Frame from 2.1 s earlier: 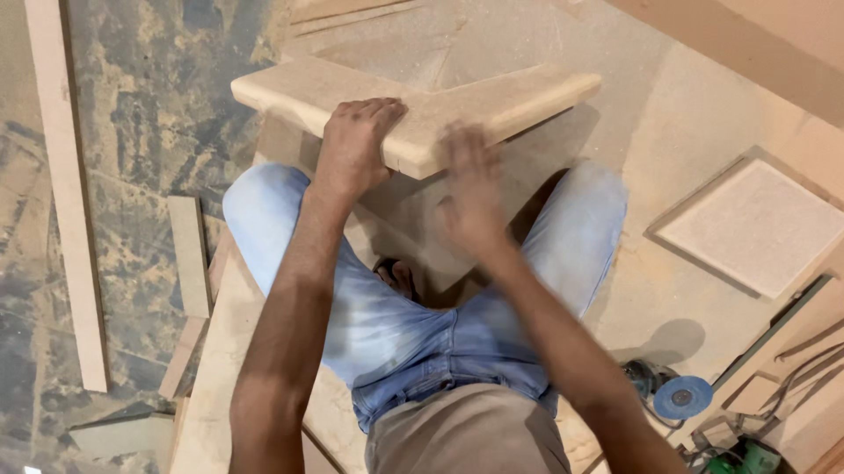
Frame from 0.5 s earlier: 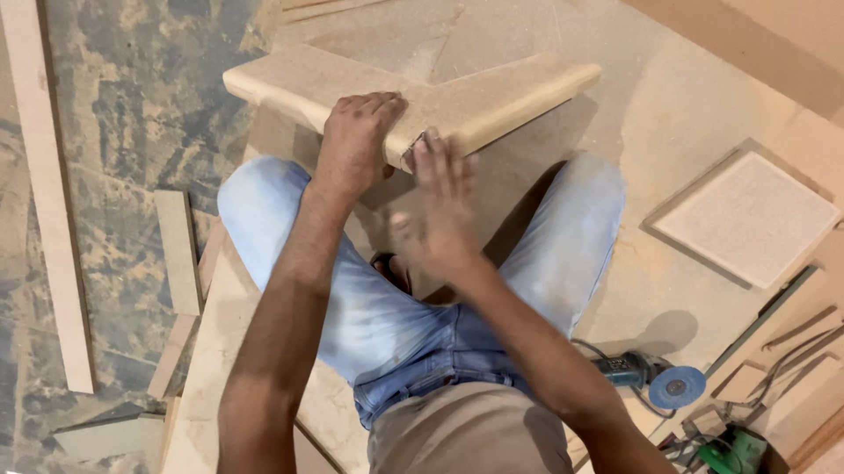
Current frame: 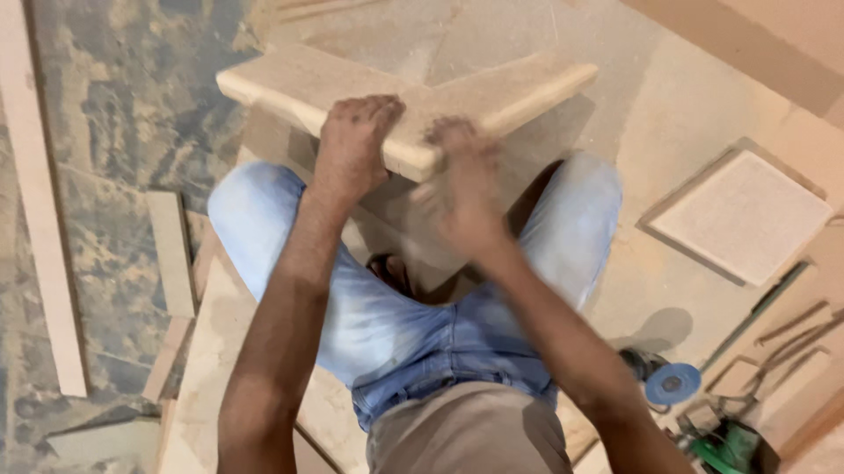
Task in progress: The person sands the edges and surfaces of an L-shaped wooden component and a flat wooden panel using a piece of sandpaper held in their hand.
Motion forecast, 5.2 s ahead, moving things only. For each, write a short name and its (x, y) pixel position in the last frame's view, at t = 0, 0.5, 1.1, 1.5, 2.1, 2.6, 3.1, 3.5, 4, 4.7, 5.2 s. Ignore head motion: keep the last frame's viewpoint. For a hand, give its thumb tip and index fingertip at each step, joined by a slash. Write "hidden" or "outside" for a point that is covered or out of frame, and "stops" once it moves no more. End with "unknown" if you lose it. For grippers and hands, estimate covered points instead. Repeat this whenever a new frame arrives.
L-shaped wooden piece: (417, 115) (420, 113) (413, 94) (418, 99) (417, 92) (424, 100) (430, 91) (424, 88) (432, 74) (431, 95) (424, 88)
small piece of sandpaper: (438, 134) (501, 101) (420, 117) (489, 92) (430, 110) (523, 74) (585, 41) (548, 57) (418, 106) (513, 82) (477, 88)
left hand: (379, 146)/(401, 103) (380, 149)/(397, 101) (386, 134)/(405, 88) (381, 126)/(399, 81) (384, 136)/(400, 82) (377, 132)/(395, 86) (380, 128)/(399, 80) (387, 129)/(404, 82) (396, 118)/(410, 70) (387, 120)/(406, 66) (390, 133)/(401, 82)
right hand: (416, 185)/(444, 128) (486, 120)/(496, 80) (422, 166)/(448, 102) (450, 138)/(481, 80) (439, 153)/(435, 110) (516, 106)/(511, 63) (565, 86)/(561, 39) (530, 108)/(549, 51) (448, 156)/(438, 100) (510, 118)/(517, 75) (477, 138)/(482, 82)

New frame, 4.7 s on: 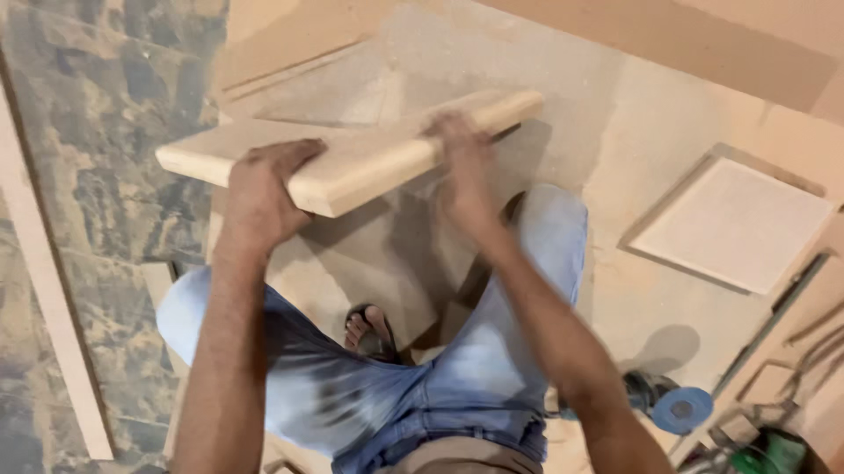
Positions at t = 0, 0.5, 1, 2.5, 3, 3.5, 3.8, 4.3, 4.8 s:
L-shaped wooden piece: (348, 157) (344, 149) (344, 159) (351, 153) (349, 152) (352, 174) (351, 172) (352, 166) (355, 166)
small piece of sandpaper: (437, 129) (402, 139) (461, 123) (461, 105) (430, 133) (505, 82) (500, 79) (444, 128) (518, 83)
left hand: (308, 187)/(317, 135) (317, 196)/(319, 148) (310, 190)/(318, 146) (305, 196)/(319, 154) (317, 184)/(322, 147) (304, 207)/(325, 173) (295, 205)/(322, 173) (305, 195)/(321, 159) (321, 204)/(323, 157)
right hand: (442, 163)/(438, 123) (413, 185)/(403, 135) (420, 173)/(444, 104) (456, 136)/(450, 106) (459, 179)/(443, 126) (509, 128)/(509, 60) (501, 135)/(501, 70) (460, 156)/(442, 124) (487, 121)/(524, 66)

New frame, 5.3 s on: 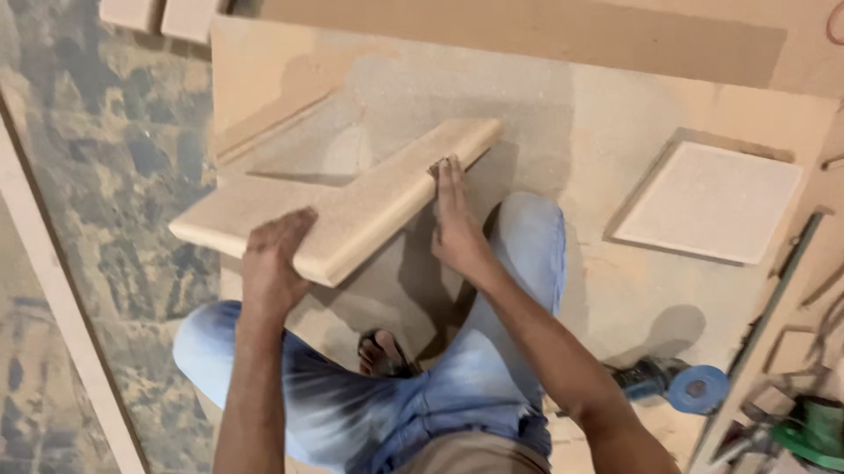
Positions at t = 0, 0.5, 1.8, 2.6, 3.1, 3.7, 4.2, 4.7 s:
small piece of sandpaper: (438, 170) (481, 118) (378, 203) (404, 203) (318, 262) (399, 200) (320, 258) (389, 208)
left hand: (315, 259)/(310, 216) (314, 273)/(311, 226) (300, 265)/(307, 223) (298, 263)/(305, 223) (307, 269)/(304, 222) (304, 264)/(309, 223) stops
right hand: (454, 214)/(453, 160) (484, 154)/(482, 106) (383, 240)/(374, 212) (386, 223)/(387, 186) (346, 276)/(334, 251) (388, 229)/(379, 201) (345, 287)/(341, 246) (368, 262)/(383, 204)

